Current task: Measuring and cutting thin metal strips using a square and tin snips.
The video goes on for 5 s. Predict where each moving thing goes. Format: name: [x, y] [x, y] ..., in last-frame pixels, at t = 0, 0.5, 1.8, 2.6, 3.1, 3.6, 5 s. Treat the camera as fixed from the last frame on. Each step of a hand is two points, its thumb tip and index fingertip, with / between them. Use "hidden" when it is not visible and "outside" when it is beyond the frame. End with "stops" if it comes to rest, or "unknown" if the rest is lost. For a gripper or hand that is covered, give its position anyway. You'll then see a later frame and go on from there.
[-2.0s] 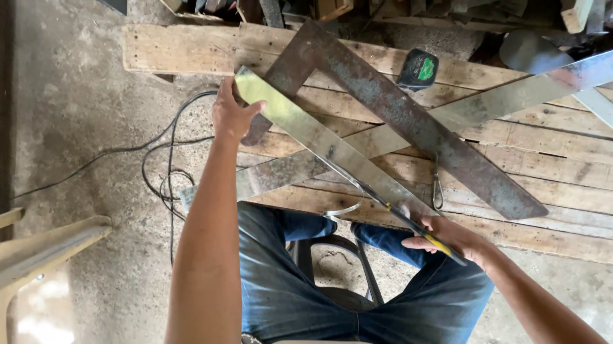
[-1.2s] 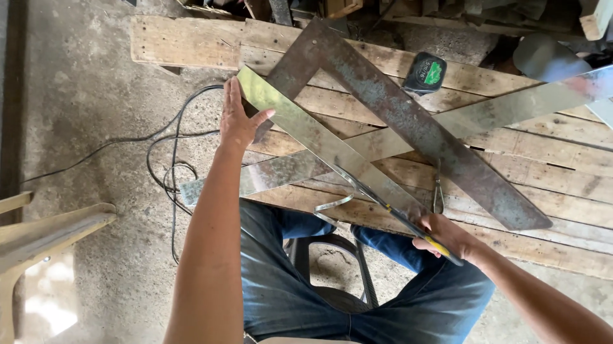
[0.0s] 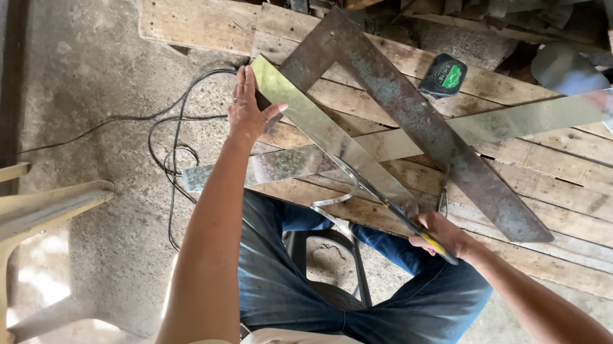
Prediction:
tin snips with black and yellow handles: [393, 206] [382, 197] [368, 185] [371, 187] [362, 184] [363, 185] [358, 182]
left hand: [286, 109]/[245, 67] [285, 112]/[244, 68] [284, 114]/[245, 72] [283, 115]/[244, 71] [285, 113]/[247, 72] [283, 114]/[247, 78] [276, 107]/[259, 82]
right hand: [410, 242]/[424, 245] [390, 230]/[406, 230] [376, 219]/[391, 219] [387, 221]/[398, 221] [364, 213]/[387, 214] [379, 216]/[393, 219] [366, 214]/[387, 211]

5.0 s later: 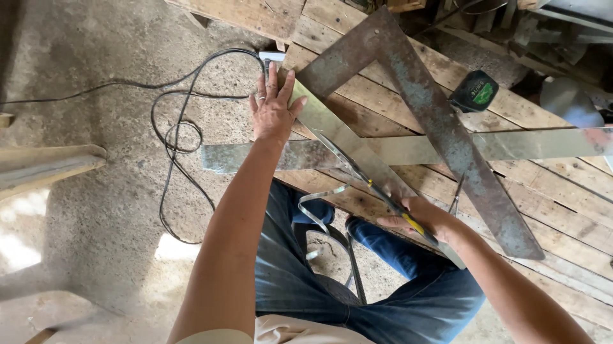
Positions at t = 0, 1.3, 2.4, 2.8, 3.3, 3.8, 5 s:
tin snips with black and yellow handles: [376, 189] [370, 181] [364, 164] [365, 158] [364, 160] [372, 168] [364, 144]
shorter wide sheet-metal strip: [368, 164] [369, 163] [374, 156] [377, 157] [376, 156] [378, 164] [382, 152]
thin curled metal offcut: [303, 201] [303, 201] [281, 156] [277, 152] [271, 150] [267, 150] [276, 130]
left hand: [308, 100]/[295, 71] [307, 99]/[294, 71] [345, 134]/[339, 126] [347, 138]/[345, 132] [338, 133]/[337, 129] [339, 127]/[336, 123] [338, 112]/[338, 105]
right hand: [381, 222]/[400, 222] [388, 215]/[400, 218] [363, 197]/[377, 192] [366, 185]/[374, 190] [367, 191]/[380, 197] [374, 200]/[395, 219] [368, 175]/[375, 173]

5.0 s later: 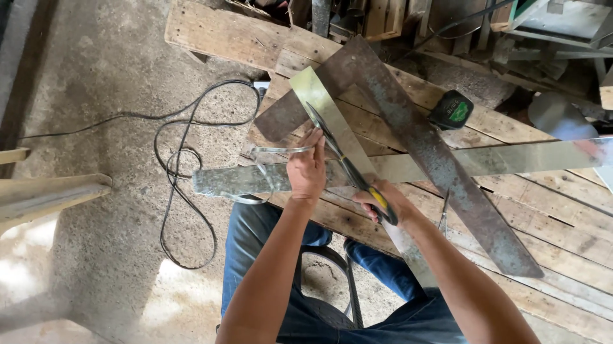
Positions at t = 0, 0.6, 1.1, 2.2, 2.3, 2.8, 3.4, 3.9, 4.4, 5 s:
tin snips with black and yellow handles: [349, 165] [347, 157] [344, 155] [341, 149] [339, 150] [336, 144] [331, 140] [333, 140] [328, 140] [375, 192]
shorter wide sheet-metal strip: [364, 172] [370, 170] [368, 168] [368, 163] [369, 166] [370, 168] [370, 170] [372, 173] [406, 164] [406, 164]
thin curled metal offcut: [259, 155] [258, 147] [248, 139] [240, 135] [247, 132] [240, 132] [241, 129] [236, 131] [230, 125] [373, 221]
left hand: [320, 136]/[320, 130] [318, 140]/[319, 133] [292, 124]/[301, 123] [295, 118]/[299, 140] [301, 122]/[306, 121] [297, 125]/[305, 123] [297, 127]/[304, 129] [285, 122]/[294, 124] [294, 153]/[292, 165] [405, 304]/[401, 296]
right hand: [353, 195]/[361, 192] [351, 179]/[356, 192] [351, 189]/[363, 196] [349, 181]/[356, 180] [343, 180]/[352, 185] [338, 169]/[351, 179] [336, 166]/[345, 178] [338, 165]/[347, 175] [348, 175]/[368, 168] [412, 251]/[408, 267]

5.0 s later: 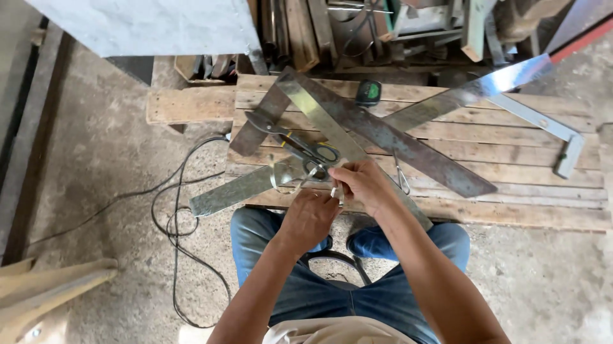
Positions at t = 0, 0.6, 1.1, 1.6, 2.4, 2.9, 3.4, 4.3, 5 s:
thin curled metal offcut: [311, 176] [355, 205] [360, 190] [376, 210] [363, 212] [350, 225] [348, 224] [345, 221] [359, 275]
left hand: [339, 210]/[335, 207] [363, 222]/[370, 219] [362, 198]/[363, 178] [366, 228]/[335, 214] [361, 223]/[342, 215] [345, 212]/[330, 226] [349, 223]/[333, 229] [338, 188]/[327, 218] [361, 187]/[357, 226]
right hand: [329, 170]/[334, 186] [358, 250]/[346, 191] [352, 215]/[359, 199] [389, 177]/[389, 178] [369, 228]/[372, 217] [357, 239]/[347, 216] [347, 245]/[348, 230] [349, 228]/[348, 235] [334, 255]/[343, 264]

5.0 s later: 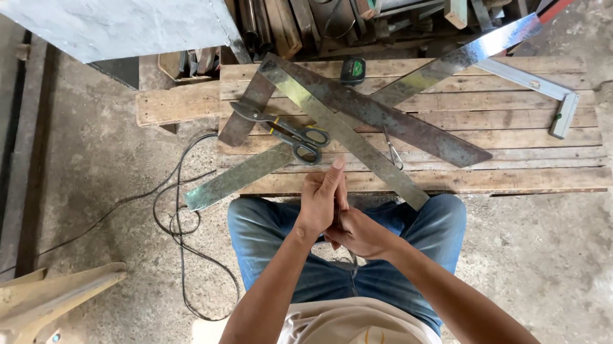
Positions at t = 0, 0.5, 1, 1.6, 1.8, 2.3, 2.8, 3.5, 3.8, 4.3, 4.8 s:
thin curled metal offcut: [347, 250] [329, 219] [340, 198] [365, 207] [364, 212] [331, 212] [338, 179] [339, 188] [336, 192] [334, 189] [359, 197]
left hand: [337, 161]/[338, 201] [310, 149]/[315, 192] [349, 209]/[338, 202] [356, 221]/[346, 223] [357, 225]/[349, 226] [342, 226]/[345, 224] [330, 192]/[333, 194] [339, 196]/[330, 199] [340, 197]/[346, 197] [328, 185]/[342, 177] [346, 201]/[339, 191]
right hand: [323, 234]/[333, 243] [332, 240]/[323, 231] [353, 207]/[348, 183] [361, 221]/[368, 142] [359, 219]/[355, 159] [351, 221]/[341, 213] [357, 194]/[348, 184] [358, 211]/[347, 211] [354, 198]/[347, 199] [339, 203]/[332, 204] [370, 195]/[354, 198]

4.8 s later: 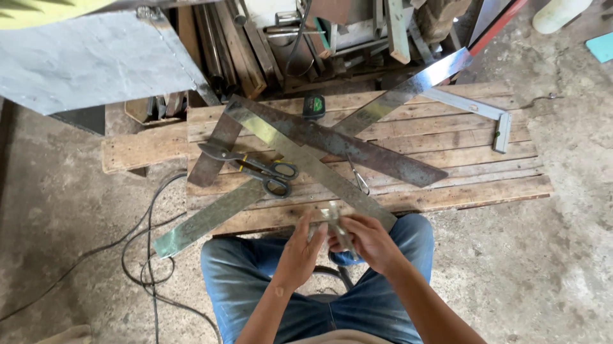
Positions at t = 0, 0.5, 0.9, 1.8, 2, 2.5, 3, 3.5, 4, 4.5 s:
shorter wide sheet-metal strip: [309, 163] [309, 163] [309, 163] [309, 163] [309, 163] [291, 157] [297, 199] [282, 214] [308, 189] [293, 196]
metal scriber with loop handle: [358, 178] [358, 178] [358, 178] [358, 178] [358, 178] [358, 178] [358, 178] [358, 178] [359, 191] [350, 213]
left hand: [321, 227]/[315, 217] [296, 277]/[293, 273] [301, 270]/[295, 268] [291, 216]/[264, 189] [290, 221]/[267, 190] [294, 221]/[270, 190] [260, 198]/[267, 198] [239, 220]/[244, 223] [234, 217]/[242, 217] [244, 216]/[248, 215]
right hand: [344, 219]/[330, 223] [518, 7]/[482, 9] [361, 163]/[352, 172] [343, 221]/[354, 193] [343, 212]/[353, 193] [353, 192]/[359, 191] [376, 215]/[383, 216] [361, 205]/[370, 195] [349, 192]/[363, 181] [354, 220]/[349, 221]

